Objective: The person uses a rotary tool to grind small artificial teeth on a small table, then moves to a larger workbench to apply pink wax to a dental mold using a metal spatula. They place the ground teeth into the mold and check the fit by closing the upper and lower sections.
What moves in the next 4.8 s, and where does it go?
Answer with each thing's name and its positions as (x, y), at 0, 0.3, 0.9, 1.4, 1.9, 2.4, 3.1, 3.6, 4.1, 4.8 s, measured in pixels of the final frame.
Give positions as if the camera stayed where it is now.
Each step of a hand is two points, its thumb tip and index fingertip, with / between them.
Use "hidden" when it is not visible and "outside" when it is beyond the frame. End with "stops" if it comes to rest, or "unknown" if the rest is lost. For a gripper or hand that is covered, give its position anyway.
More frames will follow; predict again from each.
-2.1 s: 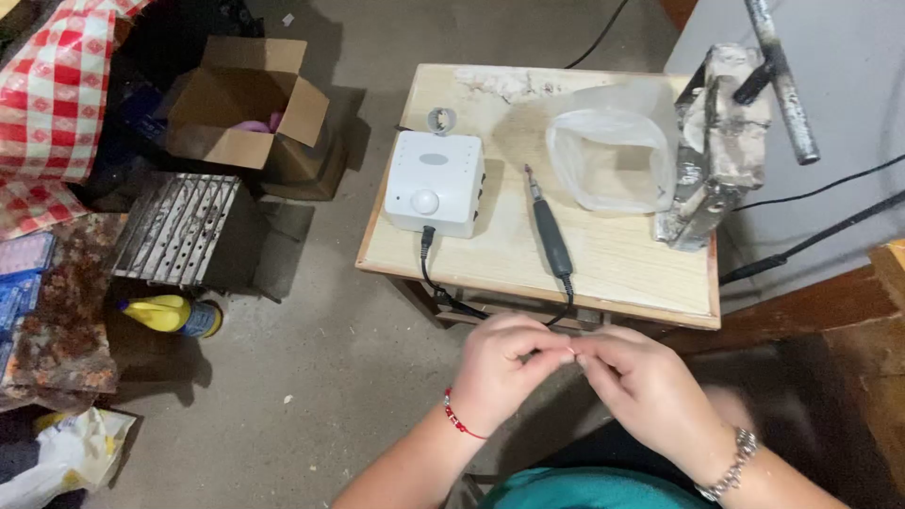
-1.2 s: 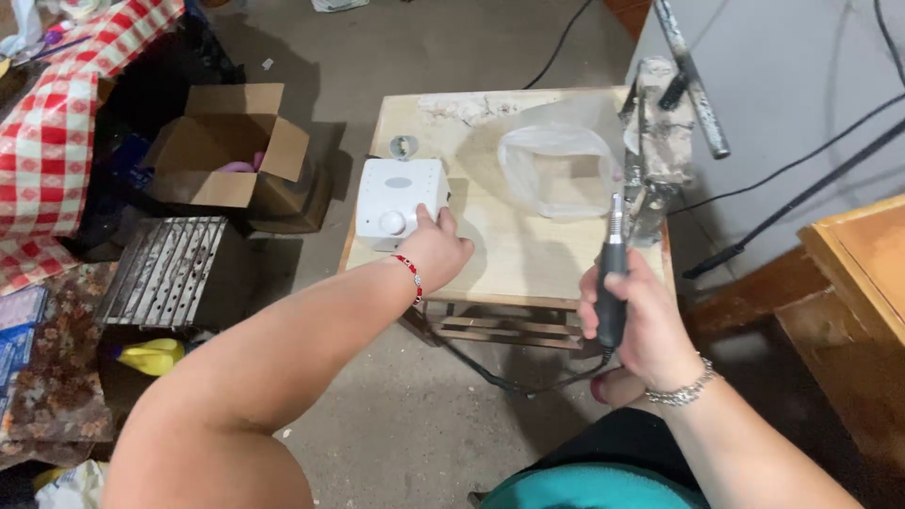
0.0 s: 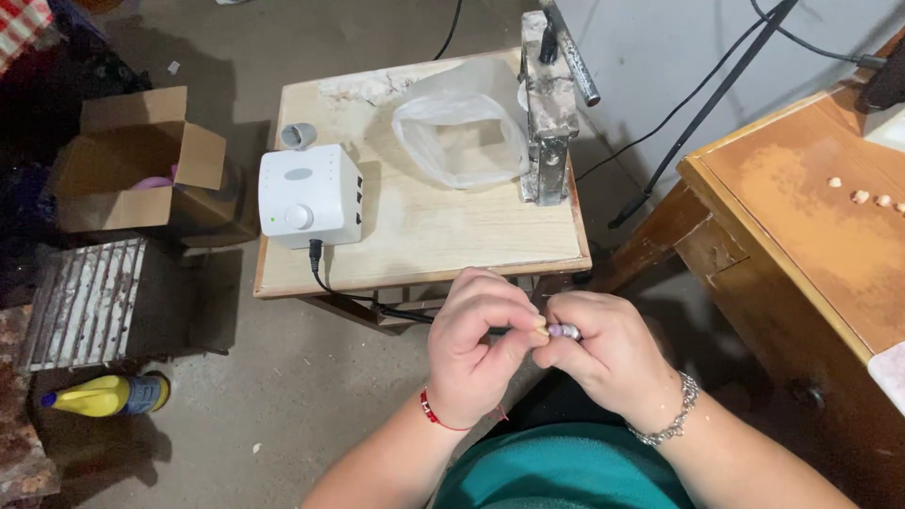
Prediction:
gray rotary tool handpiece: (568, 334) (561, 320) (557, 311) (555, 309) (556, 306) (554, 310) (557, 308) stops
small artificial tooth: (543, 331) (537, 317) (533, 307) (533, 306) (532, 304) (533, 307) (537, 302) (537, 302) (536, 308) (543, 312)
left hand: (541, 330)/(535, 326) (542, 317)/(534, 313) (533, 303)/(525, 305) (531, 300)/(525, 305) (532, 301)/(524, 305) (533, 301)/(528, 301) (535, 297)/(530, 299) (539, 297)/(532, 298) (539, 304)/(532, 304) (543, 308)/(541, 306)
right hand: (535, 354)/(572, 344) (528, 337)/(557, 336) (531, 314)/(552, 328) (531, 313)/(552, 324) (527, 314)/(552, 316) (532, 315)/(549, 331) (536, 305)/(551, 326) (532, 307)/(555, 320) (532, 317)/(558, 315) (539, 314)/(556, 328)

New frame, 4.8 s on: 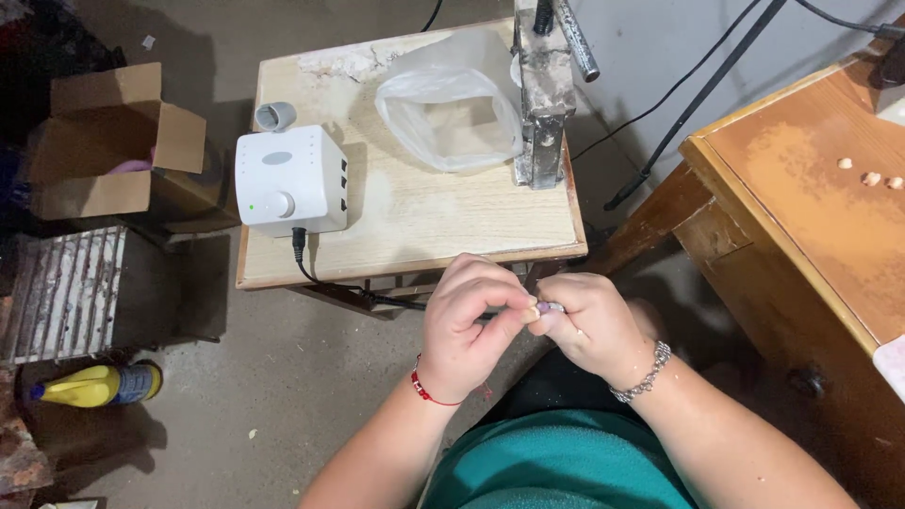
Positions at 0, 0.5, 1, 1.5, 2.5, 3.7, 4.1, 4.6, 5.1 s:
gray rotary tool handpiece: (554, 308) (561, 308) (584, 298) (571, 301) (397, 206) hidden hidden hidden hidden
left hand: (535, 306)/(533, 303) (534, 301)/(529, 300) (528, 299)/(533, 288) (525, 301)/(531, 296) (352, 241)/(353, 228) outside outside outside outside
right hand: (531, 310)/(549, 322) (535, 296)/(556, 318) (540, 309)/(537, 312) (533, 297)/(535, 307) (403, 235)/(390, 208) outside outside outside outside

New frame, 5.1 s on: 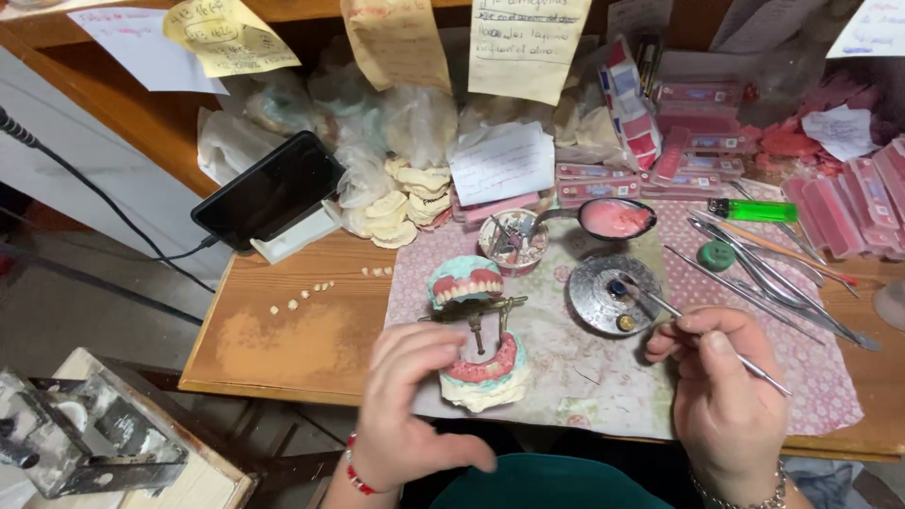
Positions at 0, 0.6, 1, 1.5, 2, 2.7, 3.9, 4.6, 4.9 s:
metal wax spatula: (704, 335) (698, 338) (688, 337) (686, 339) (687, 339) (689, 340) (664, 364) (531, 400) (530, 400)
left hand: (495, 473)/(456, 350) (508, 432)/(498, 342) (508, 432)/(498, 347) (507, 431)/(495, 350) (506, 430)/(495, 349) (507, 429)/(495, 350) (504, 430)/(494, 347) (508, 421)/(498, 347) (507, 420)/(497, 346)
right hand: (711, 336)/(692, 327) (712, 340)/(689, 330) (704, 340)/(674, 322) (691, 343)/(672, 327) (696, 344)/(675, 327) (697, 344)/(677, 328) (663, 365)/(644, 343) (563, 464)/(535, 416) (558, 460)/(530, 418)

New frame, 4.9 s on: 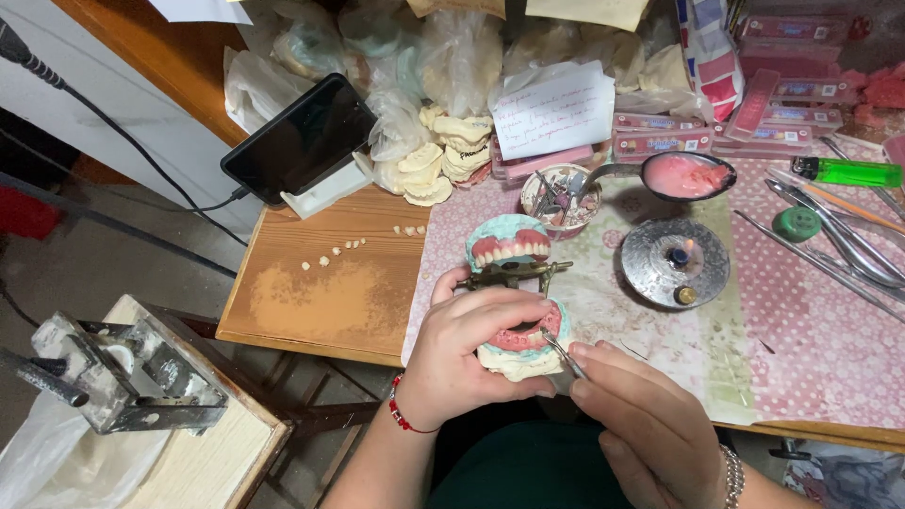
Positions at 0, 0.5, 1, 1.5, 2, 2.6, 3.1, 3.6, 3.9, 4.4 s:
metal wax spatula: (581, 373) (583, 374) (591, 363) (587, 372) (586, 373) (587, 373) (796, 278) (828, 244) (841, 240) (800, 254)
left hand: (555, 392)/(546, 314) (556, 391)/(546, 315) (554, 394)/(548, 315) (553, 394)/(546, 315) (554, 392)/(549, 316) (555, 392)/(548, 316) (557, 395)/(548, 315) (554, 395)/(546, 315) (553, 396)/(546, 313) (531, 400)/(520, 302)
right hand: (611, 439)/(582, 393) (616, 432)/(581, 392) (637, 434)/(591, 379) (641, 442)/(592, 385) (639, 445)/(590, 384) (634, 436)/(587, 390) (801, 297)/(782, 247) (800, 248)/(798, 216) (825, 245)/(812, 213) (796, 274)/(777, 239)

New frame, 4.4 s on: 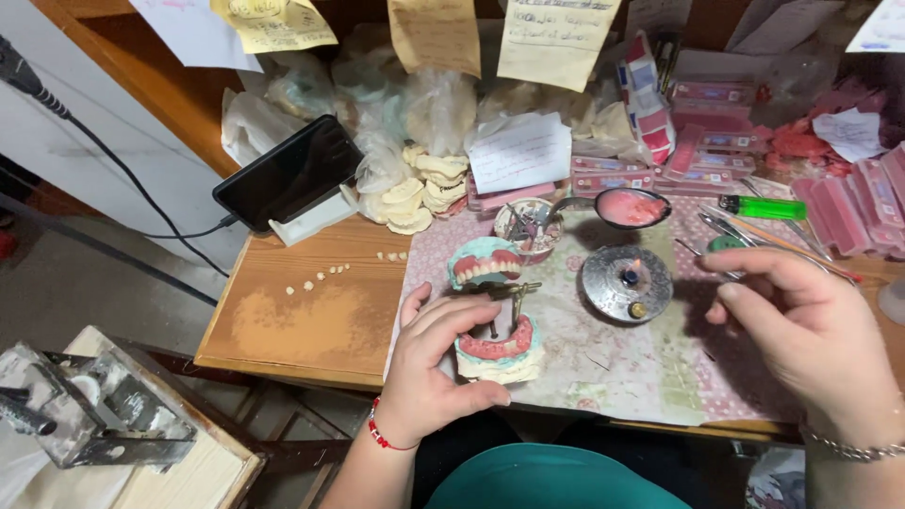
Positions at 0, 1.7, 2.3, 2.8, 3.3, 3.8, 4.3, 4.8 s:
small artificial tooth: hidden hidden (519, 335) (503, 296) (512, 329) (515, 338) stops
metal wax spatula: (724, 271) (733, 309) stops
left hand: (507, 402)/(496, 316) (414, 291)/(405, 307) (525, 349)/(515, 348) (504, 297)/(511, 295) (510, 431)/(477, 290) (518, 393)/(488, 287) stops
right hand: (723, 289)/(707, 261) (761, 324)/(745, 305) (541, 345)/(517, 324) (519, 323)/(508, 302) (519, 320)/(516, 327) (517, 328)/(516, 339) (517, 331)/(513, 341) (519, 335)/(513, 335)

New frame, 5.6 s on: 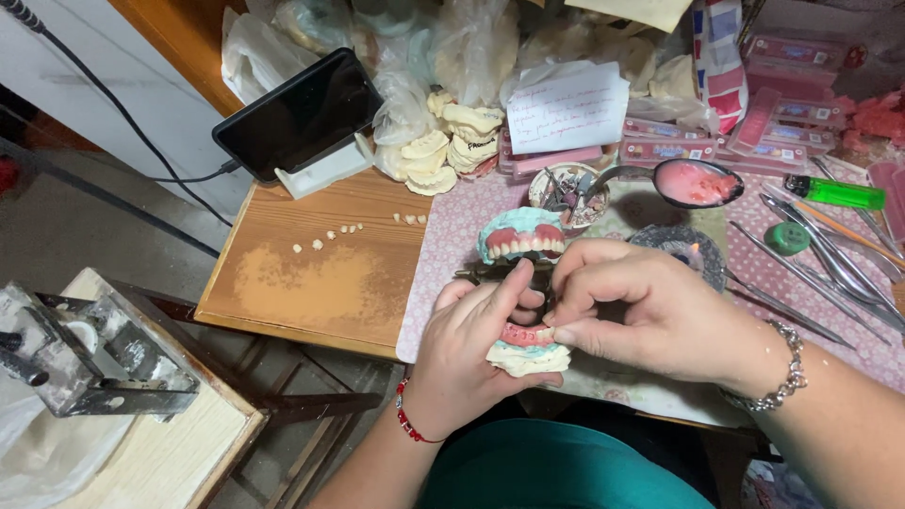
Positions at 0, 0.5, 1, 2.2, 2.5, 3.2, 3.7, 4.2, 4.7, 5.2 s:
hinged dental mold with upper and lower sections: (526, 291) (525, 292) (524, 292) (523, 292) (523, 293) (526, 293) (527, 291) (527, 291) (531, 294) (537, 317)
left hand: (559, 386)/(530, 270) (562, 387)/(529, 268) (563, 383)/(526, 266) (564, 384)/(527, 267) (564, 386)/(527, 266) (564, 393)/(527, 267) (570, 383)/(530, 266) (564, 407)/(500, 279) (484, 237)/(515, 206) (497, 296)/(522, 252)
right hand: (559, 335)/(557, 337) (555, 333)/(568, 339) (553, 333)/(574, 340) (560, 336)/(555, 332) (557, 339)/(554, 334) (574, 331)/(560, 324) (572, 334)/(553, 327) (596, 309)/(566, 296) (550, 394)/(590, 213) (555, 391)/(554, 261)

